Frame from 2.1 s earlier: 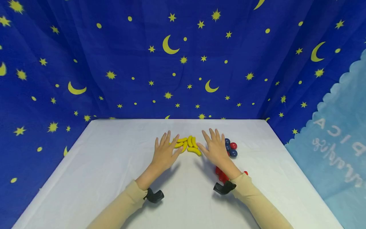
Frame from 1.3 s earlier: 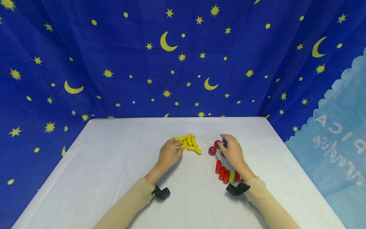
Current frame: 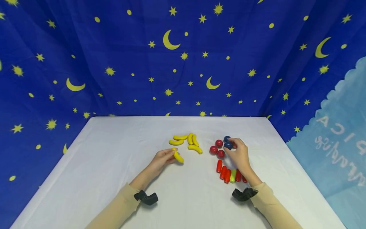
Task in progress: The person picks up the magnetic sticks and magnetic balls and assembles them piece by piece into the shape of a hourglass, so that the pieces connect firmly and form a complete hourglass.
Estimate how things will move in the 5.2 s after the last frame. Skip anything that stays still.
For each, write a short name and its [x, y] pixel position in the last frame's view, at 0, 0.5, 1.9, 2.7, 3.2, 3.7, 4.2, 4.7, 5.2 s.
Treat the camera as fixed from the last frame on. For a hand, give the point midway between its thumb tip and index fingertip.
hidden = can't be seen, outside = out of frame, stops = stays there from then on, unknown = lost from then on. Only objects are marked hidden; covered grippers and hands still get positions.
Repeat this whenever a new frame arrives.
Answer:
curved yellow magnetic stick: [178, 156] [176, 163] [173, 173] stops
curved yellow magnetic stick: [196, 148] [196, 148] [194, 148] [187, 153] [185, 156] stops
blue magnetic ball: [230, 145] [195, 150] [180, 159] [174, 157] stops
left hand: [175, 152] [178, 156] [178, 159] [174, 156] stops
right hand: [224, 144] [193, 149] [193, 148] [189, 155] [191, 152] [216, 154] stops

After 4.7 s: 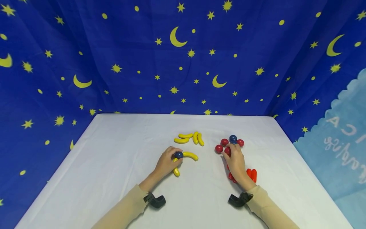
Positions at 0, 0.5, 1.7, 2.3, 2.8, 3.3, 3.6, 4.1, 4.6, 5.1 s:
curved yellow magnetic stick: [176, 170] [176, 171] [180, 173] [176, 174] [178, 175] [179, 175] [181, 175] [182, 175] [182, 175] [186, 178]
curved yellow magnetic stick: [191, 155] [191, 155] [186, 152] [182, 153] [183, 152] [178, 154] [180, 154] [181, 154] [179, 154] [176, 158]
curved yellow magnetic stick: [201, 139] [201, 139] [201, 139] [201, 139] [201, 139] [199, 137] [202, 138] [199, 150] [198, 151] [195, 152]
blue magnetic ball: [178, 155] [179, 155] [175, 157] [171, 156] [172, 158] [174, 166] [174, 165] [175, 165] [174, 166] [176, 171]
red magnetic ball: [228, 151] [226, 152] [196, 155] [194, 155] [193, 154] [188, 152] [188, 151] [188, 152] [187, 151] [184, 153]
red magnetic ball: [219, 149] [219, 149] [219, 149] [219, 149] [219, 149] [219, 149] [219, 149] [219, 149] [219, 149] [211, 152]
left hand: [181, 156] [181, 156] [178, 157] [177, 154] [177, 154] [175, 154] [174, 153] [175, 153] [176, 154] [181, 154]
right hand: [223, 150] [222, 150] [193, 155] [191, 156] [192, 150] [198, 140] [201, 139] [203, 148] [198, 153] [207, 147]

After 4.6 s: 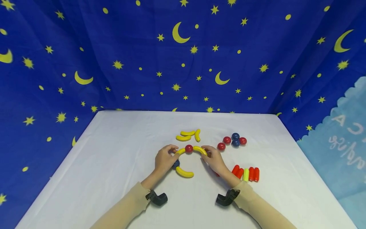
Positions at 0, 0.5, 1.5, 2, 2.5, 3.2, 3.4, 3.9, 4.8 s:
curved yellow magnetic stick: [184, 173] [188, 176] [191, 177] [192, 175] [193, 176] [190, 177] [194, 175] [200, 172] [203, 166]
curved yellow magnetic stick: [181, 152] [178, 156] [172, 173] [173, 172] [173, 172] [175, 172] [177, 172] [183, 171] [183, 167]
curved yellow magnetic stick: [200, 149] [197, 150] [184, 150] [185, 149] [186, 151] [186, 151] [187, 152] [191, 151] [192, 148]
blue magnetic ball: [176, 164] [178, 169] [179, 177] [179, 175] [180, 177] [182, 176] [187, 175] [193, 174] [193, 171]
red magnetic ball: [189, 149] [186, 151] [175, 153] [174, 152] [175, 153] [175, 154] [175, 154] [180, 156] [180, 153]
red magnetic ball: [221, 147] [213, 150] [199, 155] [197, 155] [196, 156] [196, 156] [197, 157] [201, 155] [202, 153]
straight red magnetic stick: [219, 167] [219, 167] [219, 167] [219, 167] [219, 167] [219, 167] [219, 167] [219, 167] [223, 160]
right hand: [200, 151] [209, 146] [196, 155] [194, 156] [194, 159] [189, 175] [191, 172] [198, 165] [217, 157]

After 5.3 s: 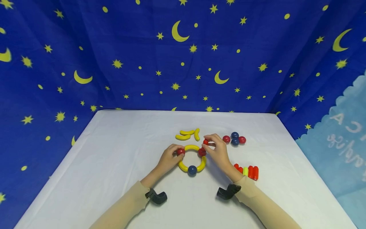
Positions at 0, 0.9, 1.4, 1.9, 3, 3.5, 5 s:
curved yellow magnetic stick: [202, 165] [202, 165] [202, 165] [202, 165] [202, 165] [197, 152] [193, 149]
curved yellow magnetic stick: [182, 166] [182, 166] [182, 166] [182, 166] [182, 166] [192, 171] [208, 163]
curved yellow magnetic stick: [192, 148] [192, 148] [192, 148] [192, 148] [192, 148] [180, 152] [188, 168]
blue magnetic ball: [192, 170] [192, 170] [192, 170] [192, 170] [192, 170] [201, 164] [203, 151]
red magnetic ball: [181, 152] [181, 152] [181, 152] [181, 152] [181, 152] [180, 166] [200, 171]
red magnetic ball: [202, 152] [202, 152] [202, 152] [202, 152] [202, 152] [189, 148] [184, 156]
straight red magnetic stick: [205, 143] [202, 145] [202, 145] [202, 145] [202, 145] [188, 141] [183, 149]
straight red magnetic stick: [236, 167] [236, 167] [236, 169] [232, 165] [194, 163] [204, 157] [205, 144]
right hand: [202, 142] [207, 145] [232, 163] [227, 160] [190, 163] [199, 157] [255, 167]

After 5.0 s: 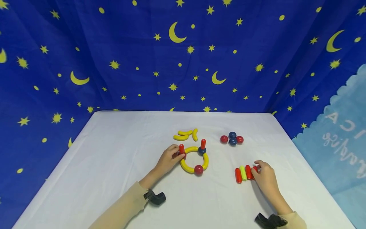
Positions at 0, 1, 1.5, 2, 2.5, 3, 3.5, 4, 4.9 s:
red magnetic ball: [182, 156] [182, 156] [182, 156] [182, 156] [182, 156] [182, 156] [182, 156] [182, 156] [187, 166]
red magnetic ball: [240, 139] [240, 139] [240, 139] [240, 139] [237, 137] [206, 152] [202, 155] [201, 154] [197, 150]
straight red magnetic stick: [181, 149] [181, 149] [181, 149] [181, 149] [181, 149] [181, 149] [181, 149] [183, 148] [189, 154]
straight red magnetic stick: [255, 169] [201, 161] [200, 164] [200, 164] [200, 164] [200, 164] [200, 164] [200, 162] [201, 158]
right hand: [253, 166] [200, 160] [214, 148] [237, 139] [232, 137] [201, 152] [197, 157] [199, 163] [199, 160]

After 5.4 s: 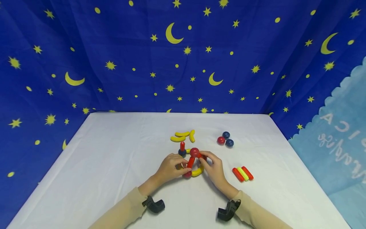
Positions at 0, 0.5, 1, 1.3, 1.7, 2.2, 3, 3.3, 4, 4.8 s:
curved yellow magnetic stick: [179, 165] [183, 173] stops
blue magnetic ball: [182, 153] [178, 158] stops
red magnetic ball: [187, 174] [194, 176] stops
straight red magnetic stick: [182, 146] [181, 152] [183, 153] [185, 155] stops
straight red magnetic stick: [248, 173] [248, 173] [248, 173] [248, 173] [248, 173] [248, 173] [251, 172] [240, 157] [192, 142] [192, 143]
left hand: [188, 169] [182, 155] [183, 153] [186, 155] [186, 156] [182, 157] stops
right hand: [198, 156] [199, 155] [198, 155] [196, 154] [196, 154] [218, 153] [247, 170] [237, 157] [191, 141] [225, 154]

